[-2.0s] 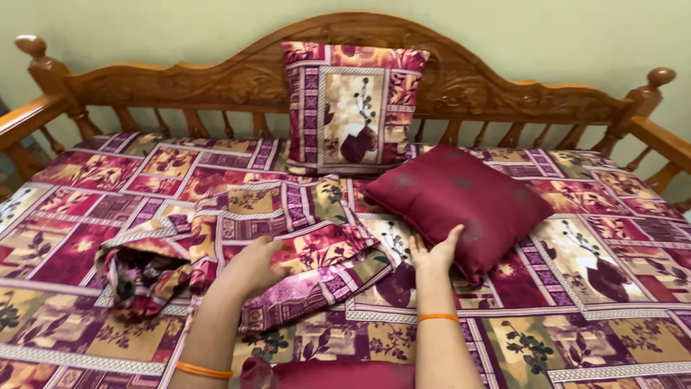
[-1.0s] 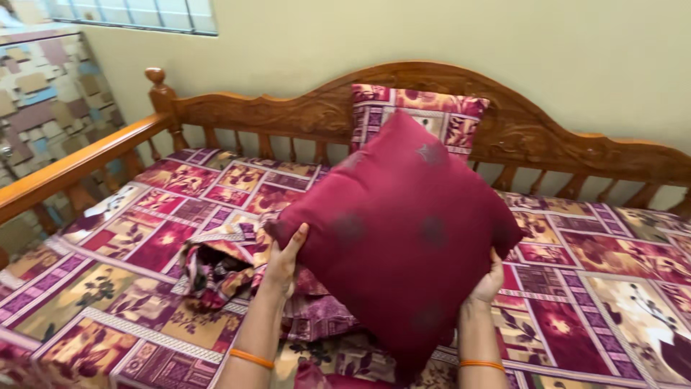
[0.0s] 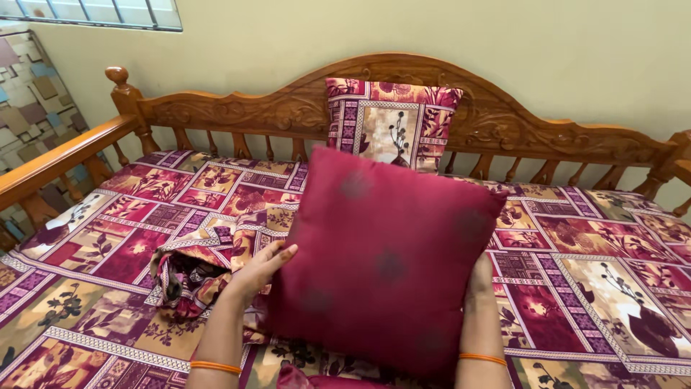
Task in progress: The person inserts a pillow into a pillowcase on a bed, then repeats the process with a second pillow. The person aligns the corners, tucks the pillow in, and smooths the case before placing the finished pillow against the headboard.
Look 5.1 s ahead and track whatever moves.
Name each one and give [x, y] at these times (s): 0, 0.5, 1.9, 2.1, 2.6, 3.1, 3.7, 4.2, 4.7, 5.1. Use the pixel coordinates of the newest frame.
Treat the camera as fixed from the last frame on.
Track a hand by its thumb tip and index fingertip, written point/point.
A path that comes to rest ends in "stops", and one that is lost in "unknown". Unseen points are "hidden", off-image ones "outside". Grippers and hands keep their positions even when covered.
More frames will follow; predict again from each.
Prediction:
maroon square pillow: [383, 259] [366, 270] [373, 271] [372, 269] [373, 261] [361, 239] [408, 214] [392, 208] [408, 289] [357, 315]
floral patchwork pillowcase: [265, 232] [265, 232] [265, 232] [265, 232] [265, 232] [265, 232] [265, 232] [265, 232] [272, 262] [282, 233]
left hand: [293, 249]/[284, 242] [296, 240]/[297, 239] [302, 237]/[313, 230] [309, 252]/[291, 248] [305, 245]/[304, 241] [281, 221]/[287, 223] [365, 285]/[373, 256] [247, 225]/[301, 212] [334, 343]/[339, 315] [278, 301]/[273, 277]
right hand: [475, 233]/[456, 222] [459, 232]/[441, 238] [438, 257]/[426, 262] [463, 238]/[448, 238] [483, 224]/[451, 223] [491, 222]/[476, 223] [467, 233]/[455, 231] [460, 233]/[472, 210] [466, 256]/[461, 226] [421, 272]/[411, 248]

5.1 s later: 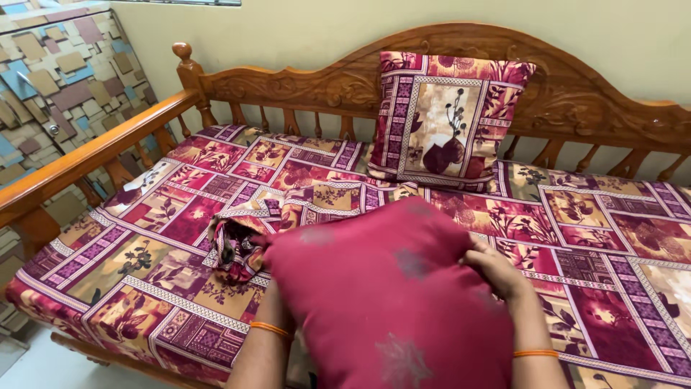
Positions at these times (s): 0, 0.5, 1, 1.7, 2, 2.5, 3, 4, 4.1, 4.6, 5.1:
maroon square pillow: [394, 297] [343, 325] [356, 311] [357, 317] [397, 301] [405, 293] [433, 288] [409, 266] [424, 238] [393, 240] [383, 253]
floral patchwork pillowcase: [324, 211] [345, 221] [344, 211] [356, 216] [341, 208] [345, 200] [356, 201] [378, 188] [395, 152] [371, 117] [399, 170]
left hand: [317, 277]/[313, 252] [316, 235]/[313, 203] [298, 222]/[298, 185] [305, 231]/[320, 200] [303, 229]/[307, 218] [297, 227]/[311, 206] [346, 231]/[364, 217] [336, 215]/[332, 213] [333, 212]/[327, 210] [373, 142]/[369, 119] [469, 227]/[482, 214]
right hand: [465, 259]/[456, 234] [371, 269]/[372, 261] [411, 257]/[407, 248] [399, 266]/[395, 253] [447, 244]/[445, 232] [457, 234]/[460, 213] [361, 249]/[368, 214] [475, 234]/[481, 219] [480, 226]/[484, 207] [416, 247]/[430, 191] [431, 240]/[435, 223]

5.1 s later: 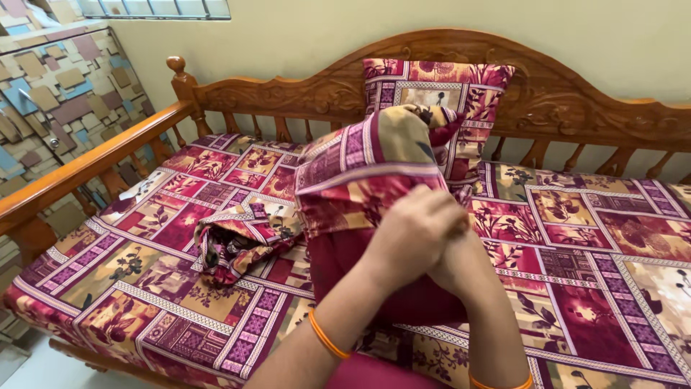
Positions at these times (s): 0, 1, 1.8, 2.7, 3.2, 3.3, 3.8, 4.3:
maroon square pillow: [373, 254] [407, 263] [456, 249] [424, 238] [428, 253] [429, 255] [402, 237] [360, 254]
floral patchwork pillowcase: [373, 173] [420, 205] [411, 188] [400, 189] [395, 201] [395, 203] [363, 161] [318, 157]
left hand: [447, 227]/[459, 214] [344, 241]/[337, 233] [403, 243]/[409, 248] [346, 246]/[344, 237] [358, 257]/[360, 249] [366, 258]/[365, 252] [345, 220]/[334, 195] [330, 194]/[337, 164]
right hand: [419, 241]/[423, 224] [422, 253]/[444, 229] [425, 260]/[450, 202] [547, 219]/[510, 223] [512, 212]/[507, 209] [492, 214]/[488, 218] [442, 235]/[456, 209] [370, 261]/[382, 205]

